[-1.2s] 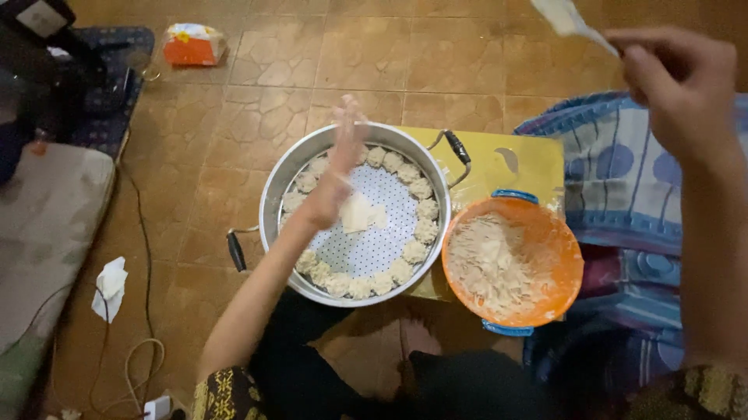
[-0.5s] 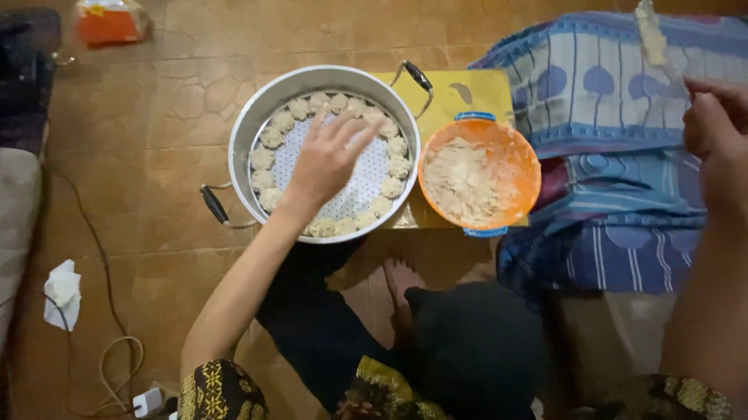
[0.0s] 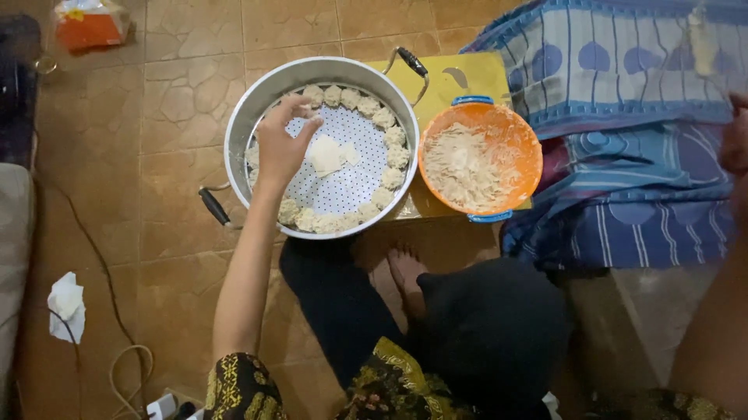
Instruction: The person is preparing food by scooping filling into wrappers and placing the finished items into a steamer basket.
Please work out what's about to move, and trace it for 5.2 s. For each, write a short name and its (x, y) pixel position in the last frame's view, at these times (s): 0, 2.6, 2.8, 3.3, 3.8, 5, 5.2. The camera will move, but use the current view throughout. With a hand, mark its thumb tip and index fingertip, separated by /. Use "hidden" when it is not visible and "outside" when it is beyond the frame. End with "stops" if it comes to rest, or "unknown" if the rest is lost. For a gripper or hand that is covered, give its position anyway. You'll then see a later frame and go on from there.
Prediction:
metal fork: (713, 79) hidden (603, 67) (541, 130) (496, 166) (499, 154) (503, 155)
left hand: (322, 119)/(312, 102) (324, 149)/(326, 138) (325, 151)/(327, 139) (343, 171)/(331, 158) (338, 169)/(331, 162) (321, 153)/(328, 138) (312, 149)/(322, 132)
right hand: (744, 120)/(719, 92) (665, 87)/(662, 61) (642, 89)/(626, 70) (561, 138)/(552, 130) (513, 169)/(507, 166) (520, 149)/(521, 148) (524, 151)/(522, 150)

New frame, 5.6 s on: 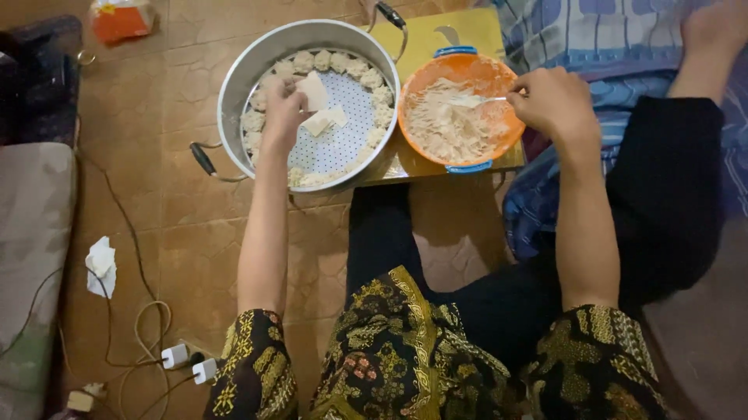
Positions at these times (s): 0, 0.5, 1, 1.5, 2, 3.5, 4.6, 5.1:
square dumpling wrapper: (311, 91) hidden hidden hidden hidden (311, 113) (316, 116) (316, 117)
left hand: (306, 104)/(305, 87) (322, 116)/(328, 117) (327, 115)/(331, 115) (325, 115)/(331, 113) (316, 113)/(324, 100) (296, 97)/(306, 95) (304, 100)/(313, 93) (307, 109)/(310, 93)

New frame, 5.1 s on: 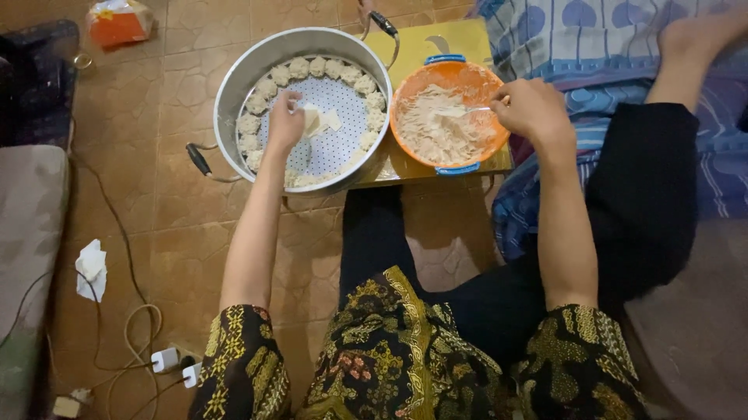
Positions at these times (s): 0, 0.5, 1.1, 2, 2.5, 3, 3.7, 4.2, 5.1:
metal fork: (477, 110) (475, 127) (471, 135) stops
black garment: hidden outside outside outside outside outside (736, 84) stops
blue patterned cloth: (588, 96) (588, 96) (588, 96) (578, 110) stops
left hand: (299, 113)/(302, 97) (312, 120)/(313, 121) (312, 117)/(310, 123) (317, 120)/(311, 120) (314, 120)/(307, 122) (315, 123)/(309, 124) (297, 120)/(298, 107) (291, 114)/(294, 95) (305, 121)/(303, 122)
right hand: (495, 102)/(494, 105) (494, 132)/(488, 130) (483, 134)/(505, 109) outside outside (639, 21)/(631, 8) (417, 134)/(421, 124) (485, 119)/(513, 104) (483, 140)/(493, 132)

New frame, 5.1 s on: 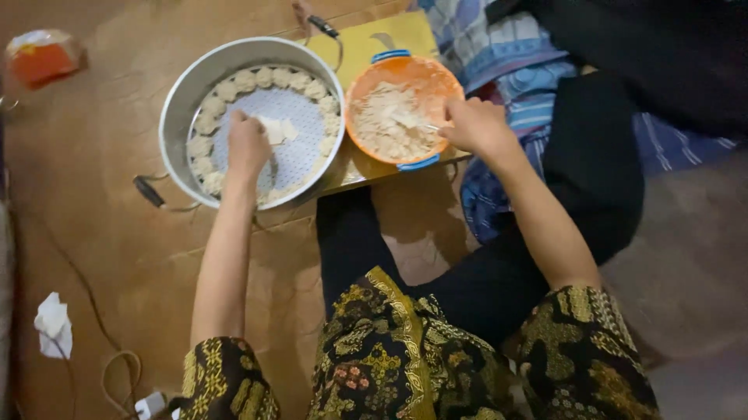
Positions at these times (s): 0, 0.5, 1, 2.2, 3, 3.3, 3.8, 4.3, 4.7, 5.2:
metal fork: (430, 126) (427, 112) (446, 85) (416, 96) (409, 88) (416, 70) (398, 76) (369, 112) (358, 119) (364, 111)
square dumpling wrapper: (272, 131) (270, 130) (269, 131) (291, 124) (302, 126) (313, 118) (316, 124) (318, 123) (319, 120) (314, 118)
left hand: (262, 134)/(260, 135) (265, 132)/(257, 128) (247, 125)/(258, 123) (295, 135)/(285, 108) (301, 128)/(290, 103) (312, 127)/(302, 98) (314, 127)/(307, 103) (298, 114)/(309, 104) (308, 122)/(312, 100) (303, 123)/(301, 102)
right hand: (441, 130)/(449, 120) (443, 111)/(446, 114) (472, 82)/(474, 92) (414, 93)/(422, 102) (426, 88)/(428, 91) (433, 73)/(437, 72) (422, 80)/(422, 85) (386, 118)/(384, 110) (380, 125)/(376, 124) (390, 115)/(384, 113)

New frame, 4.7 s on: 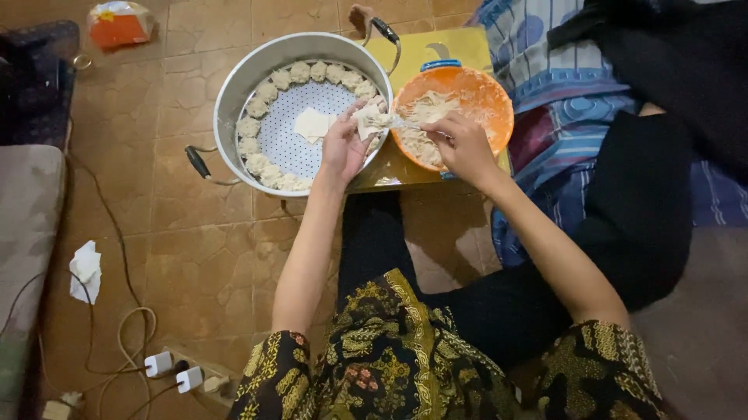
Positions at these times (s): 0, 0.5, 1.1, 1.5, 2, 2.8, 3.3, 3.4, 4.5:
metal fork: (407, 125) (415, 118) (405, 124) (422, 111) (414, 113) (412, 120) stops
right hand: (428, 133)/(425, 132) (441, 126)/(435, 122) (429, 130)/(423, 129) (443, 120)/(436, 117) (439, 124)/(431, 120) (435, 128)/(429, 125) (441, 124)/(431, 126) stops

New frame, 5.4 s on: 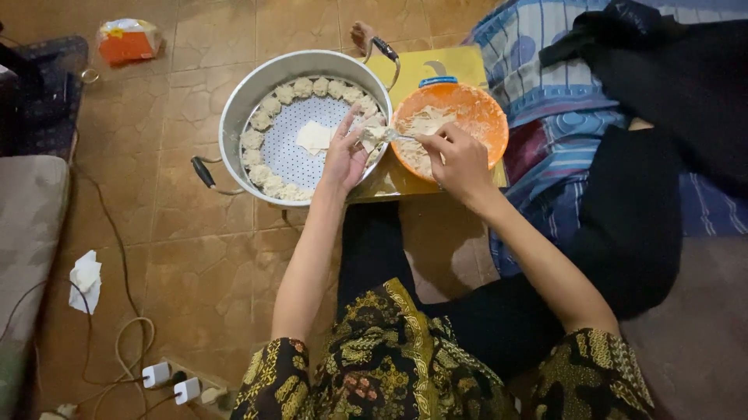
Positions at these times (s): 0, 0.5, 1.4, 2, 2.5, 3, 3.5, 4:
metal fork: (404, 138) (416, 134) (418, 125) (422, 137) (429, 131) (454, 135) (434, 136) (439, 132)
left hand: (362, 128)/(358, 106) (353, 127)/(350, 104) (350, 127)/(334, 95) (367, 123)/(347, 90) (376, 134)/(370, 117) (362, 134)/(364, 111) (360, 131)/(359, 107) (361, 131)/(360, 114)
right hand: (427, 142)/(417, 142) (434, 140)/(427, 135) (440, 136)/(435, 132) (443, 142)/(440, 144) (446, 135)/(447, 134) (465, 137)/(467, 134) (438, 142)/(442, 142) (445, 135)/(445, 131)

